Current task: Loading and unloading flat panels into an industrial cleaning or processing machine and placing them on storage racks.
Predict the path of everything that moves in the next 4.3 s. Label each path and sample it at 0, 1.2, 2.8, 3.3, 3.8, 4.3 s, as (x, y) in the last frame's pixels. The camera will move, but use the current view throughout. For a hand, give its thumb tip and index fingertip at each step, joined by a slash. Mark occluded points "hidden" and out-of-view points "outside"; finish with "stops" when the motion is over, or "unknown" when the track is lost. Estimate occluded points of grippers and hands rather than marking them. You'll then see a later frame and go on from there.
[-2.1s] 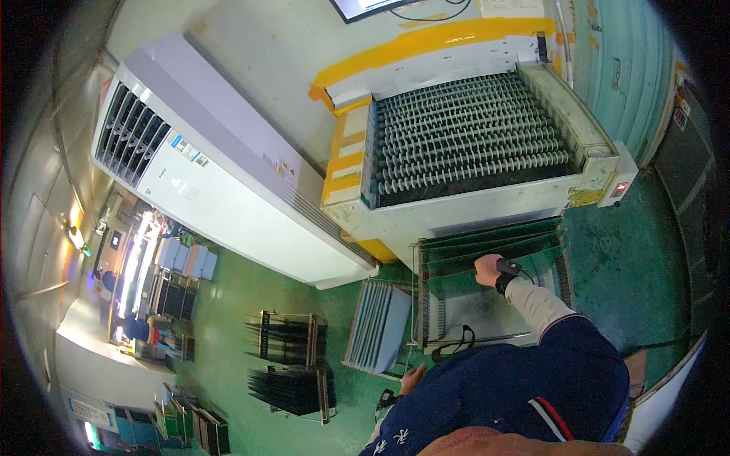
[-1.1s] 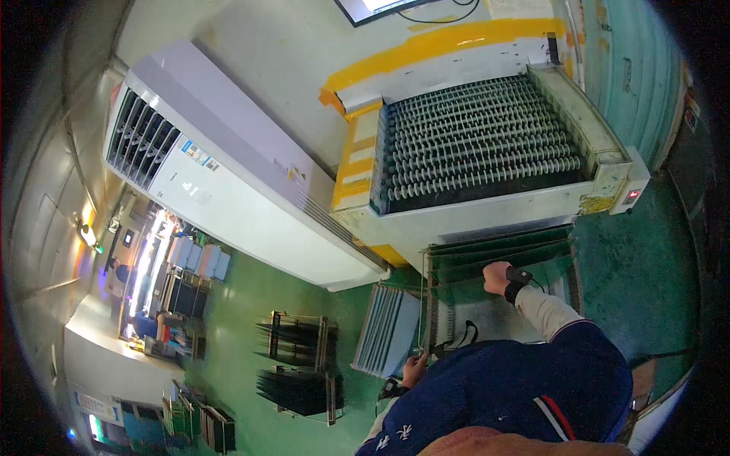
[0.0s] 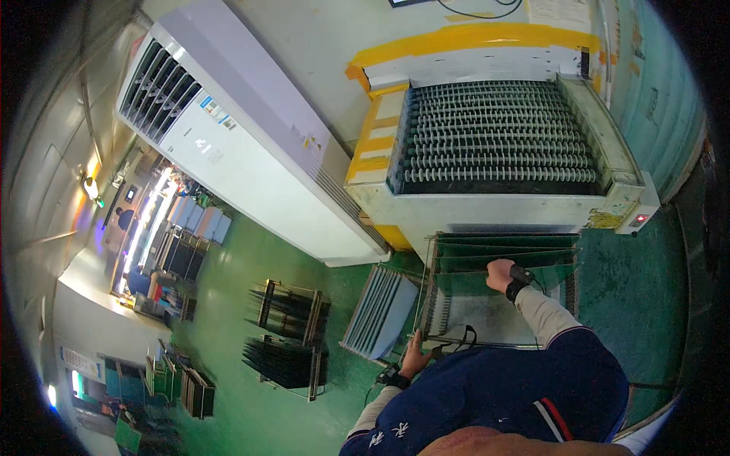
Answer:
left hand: (432, 352)/(418, 330) (448, 355)/(431, 330) (455, 352)/(436, 328) stops
right hand: (494, 278)/(500, 277) (505, 280)/(509, 274) stops

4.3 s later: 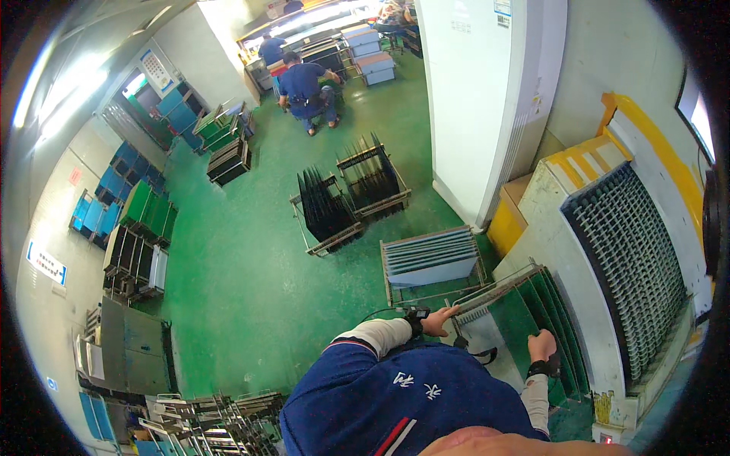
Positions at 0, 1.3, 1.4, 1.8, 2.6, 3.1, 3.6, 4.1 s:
green circuit board panel: (525, 339) (525, 338) (525, 339) (525, 340) (548, 332) (551, 333) (600, 316) (639, 263)
left hand: (445, 336)/(458, 305) (445, 335)/(458, 305) (445, 336)/(458, 305) (445, 334)/(460, 305) (437, 321)/(451, 291) (436, 317)/(448, 289) (446, 317)/(456, 296) (433, 317)/(448, 287)
right hand: (533, 337)/(540, 336) (533, 339)/(543, 334) (532, 339)/(543, 335) (533, 340)/(541, 338) (532, 325)/(534, 332) (532, 323)/(535, 330) (583, 326)/(588, 324) (642, 312)/(643, 308)

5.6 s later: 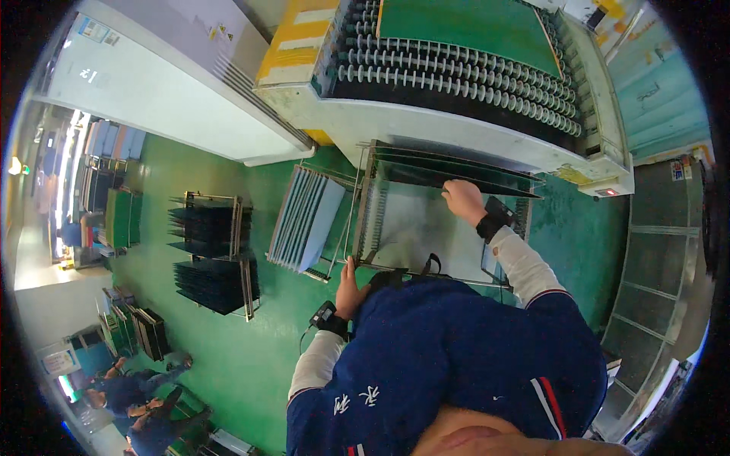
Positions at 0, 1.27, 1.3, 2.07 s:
green circuit board panel: (454, 182) (469, 98) (466, 97) (470, 72)
left hand: (369, 286)/(348, 257) (360, 265)/(348, 246) (359, 265)/(348, 246) (357, 258)/(346, 239)
right hand: (444, 195)/(449, 190) (523, 150)/(522, 147) (521, 149)/(520, 146) (508, 118)/(496, 123)

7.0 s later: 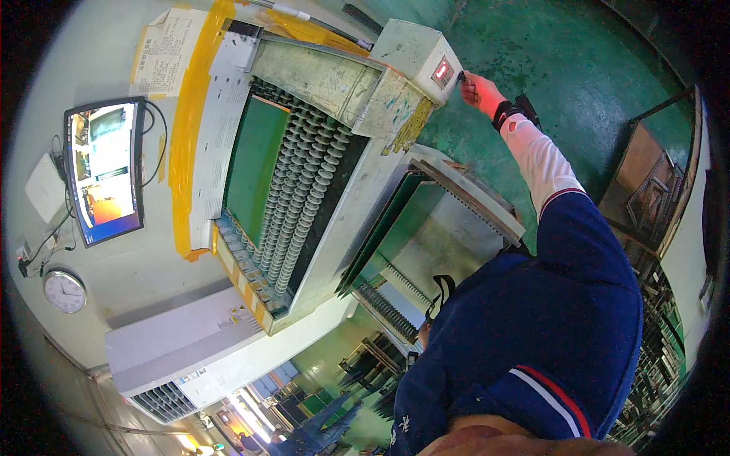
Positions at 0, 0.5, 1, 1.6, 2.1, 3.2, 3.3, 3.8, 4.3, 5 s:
green circuit board panel: (388, 228) (388, 228) (388, 228) (379, 279) (400, 278) (328, 263) (311, 262) (290, 279) (270, 293) (261, 281)
small black control knob: (462, 76) (462, 76) (473, 86) stops
right hand: (466, 72)/(464, 79) (466, 72)/(463, 79) (460, 97)/(460, 110) (389, 260)/(388, 251) (403, 246)/(398, 239) (402, 207)/(361, 192) (390, 203)/(366, 196) (332, 221)/(331, 215) (313, 227)/(318, 234) (312, 225)/(301, 214)

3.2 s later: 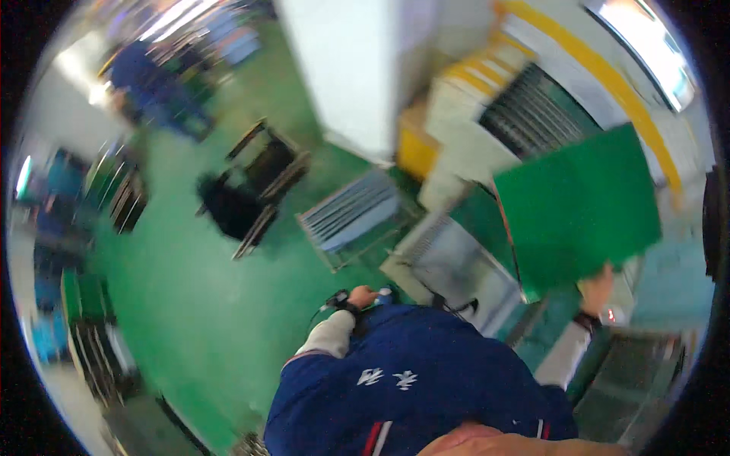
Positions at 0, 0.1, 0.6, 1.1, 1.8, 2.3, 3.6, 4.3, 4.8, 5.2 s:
green circuit board panel: (579, 211) (590, 200) (591, 176) (608, 166) (615, 163) (612, 164) (637, 159) stops
green circuit board panel: hidden hidden (513, 232) (513, 232) (513, 232) (513, 232) (508, 238) (516, 242) (556, 195) (563, 191)
left hand: (379, 295)/(373, 296) (379, 289)/(374, 289) (369, 292)/(364, 294) (366, 298)/(361, 298) (368, 307)/(361, 307) (372, 302)/(367, 303) (369, 315)/(364, 315) (372, 317)/(368, 317) (372, 300)/(367, 300) (374, 294)/(369, 292)
right hand: (586, 280)/(606, 257) (589, 270)/(603, 259) (581, 210)/(580, 208) (583, 193)/(574, 190) (573, 181)/(580, 174) (574, 180)/(584, 173) (517, 239)/(521, 238) (534, 245)/(538, 240) (591, 224)/(592, 222) (587, 244)/(583, 244)

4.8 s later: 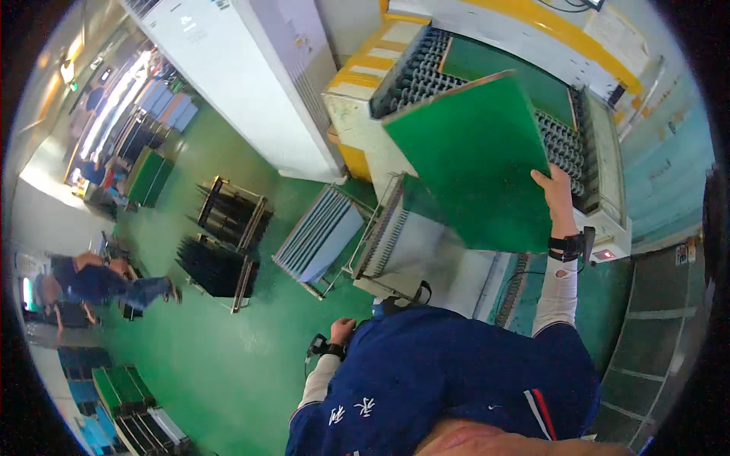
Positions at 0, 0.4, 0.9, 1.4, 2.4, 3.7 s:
green circuit board panel: (479, 160) (493, 149) (493, 141) (504, 128) (514, 117) (510, 108)
right hand: (533, 172)/(536, 169) (544, 193)/(540, 194) (513, 187)/(510, 193) (513, 173)/(501, 180) (525, 155)/(517, 156) (484, 166)/(486, 158)

